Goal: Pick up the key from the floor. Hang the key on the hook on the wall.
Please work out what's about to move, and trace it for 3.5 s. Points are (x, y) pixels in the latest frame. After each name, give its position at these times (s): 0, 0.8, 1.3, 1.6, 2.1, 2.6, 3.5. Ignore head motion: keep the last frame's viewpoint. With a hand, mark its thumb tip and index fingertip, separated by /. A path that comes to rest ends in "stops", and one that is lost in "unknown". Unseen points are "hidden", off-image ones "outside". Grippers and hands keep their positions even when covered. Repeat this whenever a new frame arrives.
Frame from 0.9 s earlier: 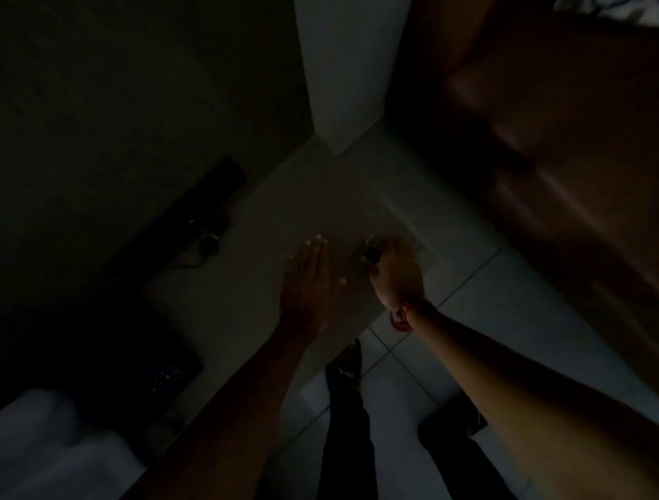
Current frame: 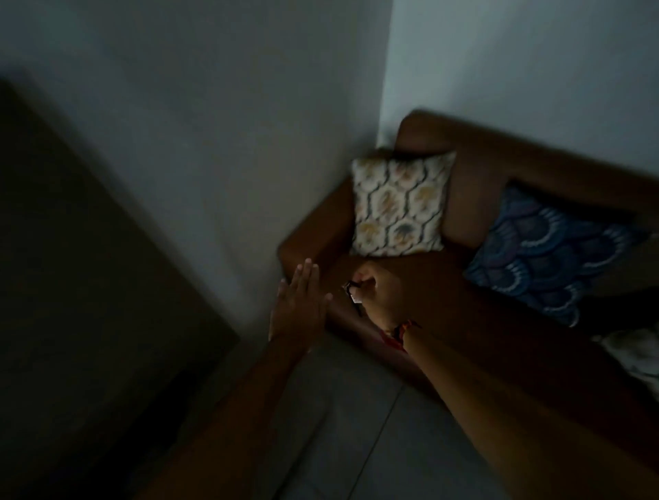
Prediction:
keys on a black keychain: (352, 294) outside outside outside outside outside outside
left hand: (332, 291)/(318, 265) outside outside outside outside outside outside
right hand: (360, 286)/(362, 279) outside outside outside outside outside outside

